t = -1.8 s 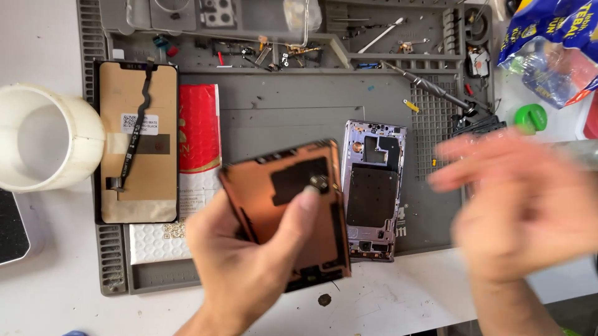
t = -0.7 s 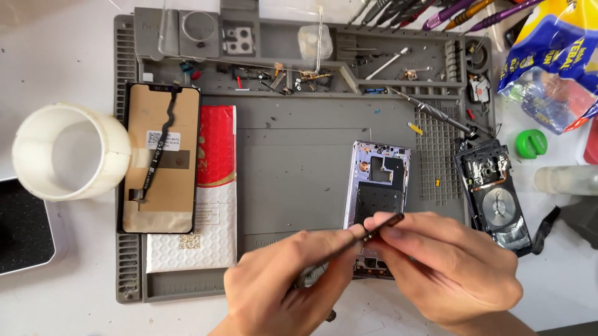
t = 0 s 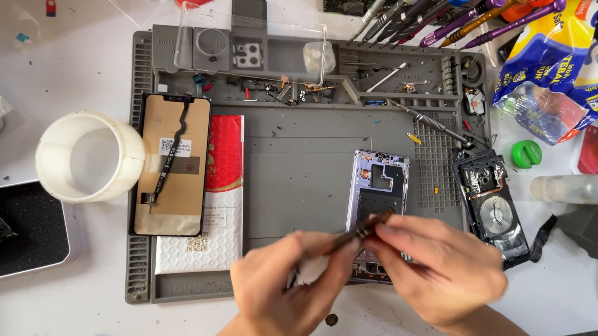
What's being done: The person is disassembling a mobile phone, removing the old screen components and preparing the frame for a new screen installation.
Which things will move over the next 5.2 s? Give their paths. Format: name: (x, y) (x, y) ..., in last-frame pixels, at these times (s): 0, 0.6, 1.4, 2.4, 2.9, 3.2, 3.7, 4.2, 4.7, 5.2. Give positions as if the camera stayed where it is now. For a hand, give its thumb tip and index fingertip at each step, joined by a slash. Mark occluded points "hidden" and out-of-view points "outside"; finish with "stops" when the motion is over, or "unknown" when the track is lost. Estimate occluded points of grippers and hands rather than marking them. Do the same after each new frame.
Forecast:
copper-backed phone screen: (338, 245) (326, 250) (306, 256) (300, 235) (304, 229) (309, 225) (308, 217) (304, 219) (302, 224) (302, 218)
red precision screwdriver: hidden hidden hidden (441, 17) (556, 130) (488, 184) (367, 229) (355, 224) (356, 249) (345, 245)
small round silver phone component: hidden (351, 217) (320, 201) (318, 187) (324, 184) (328, 183) (329, 185) (324, 183) (320, 184) (314, 178)
left hand: (347, 237)/(340, 232) (341, 225)/(329, 231) (287, 214)/(313, 172) (249, 168)/(322, 158) (257, 165)/(324, 155) (260, 165)/(326, 153) (274, 187)/(327, 155) (273, 193)/(319, 154) (259, 177)/(312, 153) (301, 178)/(306, 204)
right hand: (365, 230)/(379, 221) (361, 230)/(377, 212) (446, 176)/(417, 161) (421, 27)/(420, 26) (524, 165)/(522, 90) (464, 199)/(478, 183) (363, 229)/(359, 210) (354, 226)/(347, 204) (338, 214)/(330, 195) (334, 211)/(326, 194)

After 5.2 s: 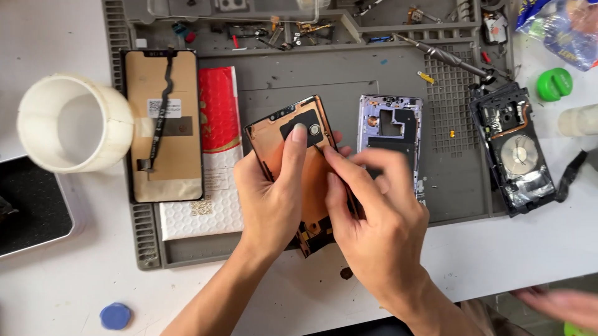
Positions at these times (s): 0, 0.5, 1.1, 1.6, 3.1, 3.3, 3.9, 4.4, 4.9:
copper-backed phone screen: (304, 175) (301, 179) (290, 180) (268, 142) (279, 172) (283, 181) (283, 187) (287, 184) (291, 195)
red precision screwdriver: (353, 201) (344, 196) (334, 192) hidden (327, 184) (331, 192) (344, 187) (355, 183) (380, 173)
small round silver phone component: (314, 130) (303, 135) (291, 136) (282, 124) (291, 136) (294, 143) (299, 141) (303, 140) (329, 148)
left hand: (299, 131)/(308, 160) (288, 134)/(266, 188) (277, 136)/(263, 188) (270, 130)/(265, 181) (264, 131)/(258, 181) (265, 131)/(259, 179) (261, 130)/(248, 182) (265, 129)/(247, 179) (271, 151)/(247, 141)
right hand: (339, 165)/(329, 148) (326, 157)/(315, 145) (309, 157)/(303, 147) (302, 147)/(299, 135) (314, 163)/(307, 145) (318, 163)/(306, 146) (332, 161)/(301, 137) (318, 164)/(311, 136) (357, 166)/(346, 155)

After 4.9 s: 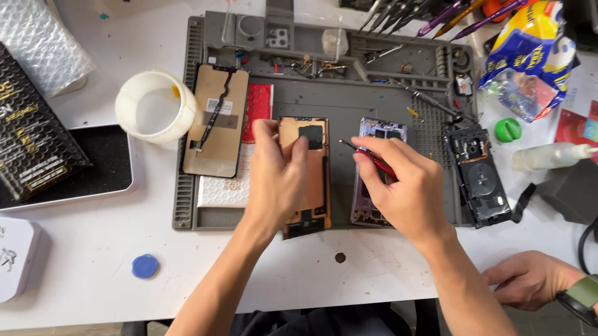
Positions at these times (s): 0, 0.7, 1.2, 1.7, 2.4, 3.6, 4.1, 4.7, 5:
copper-backed phone screen: (308, 177) (292, 169) stops
red precision screwdriver: (377, 161) (378, 171) (382, 177) (385, 183) (395, 146) (386, 143) (384, 137) (381, 138) (380, 141)
small round silver phone component: (342, 141) (351, 157) (362, 172) (374, 161) (368, 128) (370, 126) (368, 121) (364, 121) (359, 125)
left hand: (299, 142)/(281, 134) (344, 160)/(348, 149) (341, 166)/(346, 160) (357, 177)/(368, 187) (326, 168)/(340, 160) (362, 198)/(367, 185) (351, 202)/(357, 198) (348, 205)/(356, 197) (346, 207)/(355, 197)
right hand: (360, 155)/(354, 147) (370, 168)/(355, 165) (387, 170)/(373, 162) (368, 191)/(358, 190) (375, 135)/(376, 135) (373, 137)/(376, 136) (373, 131)/(377, 130) (371, 132)/(374, 132) (369, 132)/(373, 133)

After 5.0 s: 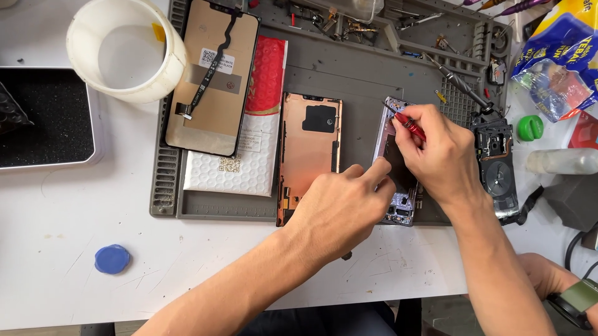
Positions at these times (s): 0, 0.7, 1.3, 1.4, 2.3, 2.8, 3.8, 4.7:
red precision screwdriver: (411, 127) (418, 134) (428, 137) (425, 138) (460, 176) (463, 186) (412, 213) (409, 235)
small round silver phone component: (385, 104) (394, 115) (397, 121) stops
left hand: (365, 199)/(377, 190) (347, 199)/(369, 201) (361, 191)/(367, 200) (370, 187)/(368, 198) (391, 147)/(401, 127) (398, 151)/(405, 126) (398, 119)/(391, 110) (380, 108)/(391, 119)
right hand: (400, 115)/(404, 117) (403, 123)/(405, 120) (406, 126)/(408, 120) (409, 128)/(405, 120) (438, 166)/(437, 162) (448, 172)/(445, 170) (418, 222)/(411, 210) (408, 243)/(405, 223)

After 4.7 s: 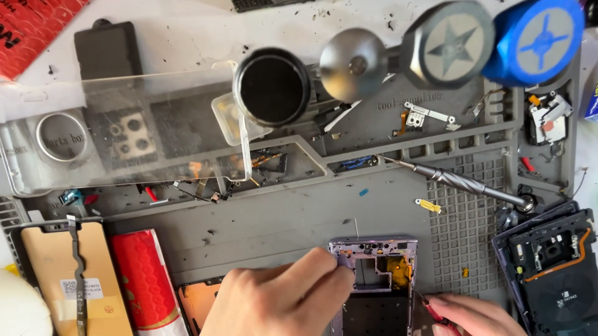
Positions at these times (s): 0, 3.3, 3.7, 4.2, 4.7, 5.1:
red precision screwdriver: (439, 315) (437, 292) stops
right hand: (438, 325)/(433, 297) (441, 304)/(433, 281) (440, 301)/(433, 277) (443, 306)/(435, 280) (441, 303)/(434, 280) (441, 302)/(434, 279)

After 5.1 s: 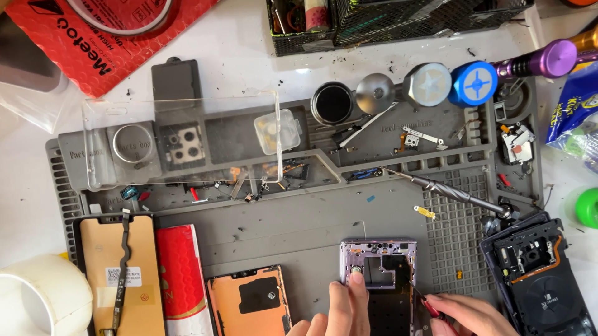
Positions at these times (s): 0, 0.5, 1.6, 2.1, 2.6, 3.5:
red precision screwdriver: (431, 309) (438, 307) outside outside outside outside
left hand: (356, 275)/(351, 272) (365, 288)/(361, 274) unknown
right hand: (437, 320)/(429, 298) (442, 315)/(430, 289) outside outside outside outside

